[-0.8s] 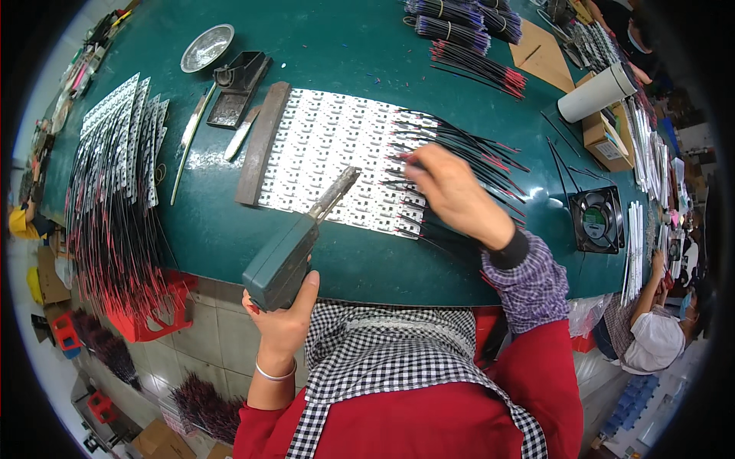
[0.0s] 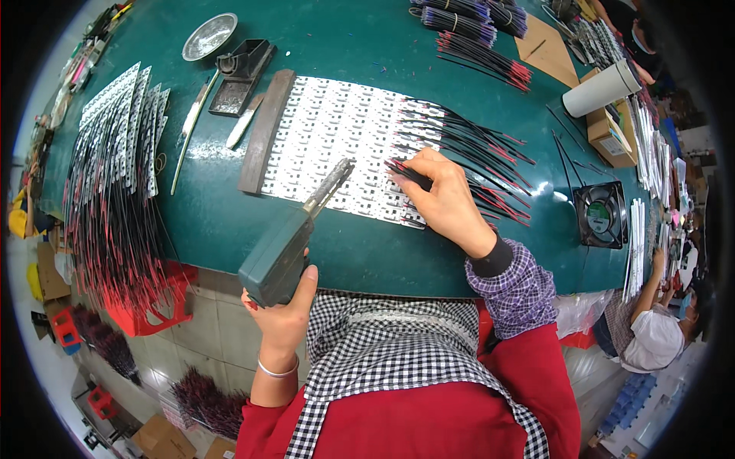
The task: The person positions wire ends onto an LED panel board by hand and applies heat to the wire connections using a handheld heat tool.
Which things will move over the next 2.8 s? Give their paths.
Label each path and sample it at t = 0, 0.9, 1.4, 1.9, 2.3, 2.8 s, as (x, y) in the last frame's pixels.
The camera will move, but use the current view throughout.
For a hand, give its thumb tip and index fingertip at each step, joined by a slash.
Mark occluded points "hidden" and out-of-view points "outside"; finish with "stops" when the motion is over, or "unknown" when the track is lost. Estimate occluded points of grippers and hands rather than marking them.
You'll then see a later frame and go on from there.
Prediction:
dark green soldering gun: (288, 239) (303, 242) (318, 243) (313, 243) (319, 244) (303, 246)
left hand: (311, 271)/(293, 248) (324, 275)/(304, 244) (330, 275)/(315, 258) (331, 274)/(318, 265) (328, 278)/(315, 258) (323, 282)/(308, 266)

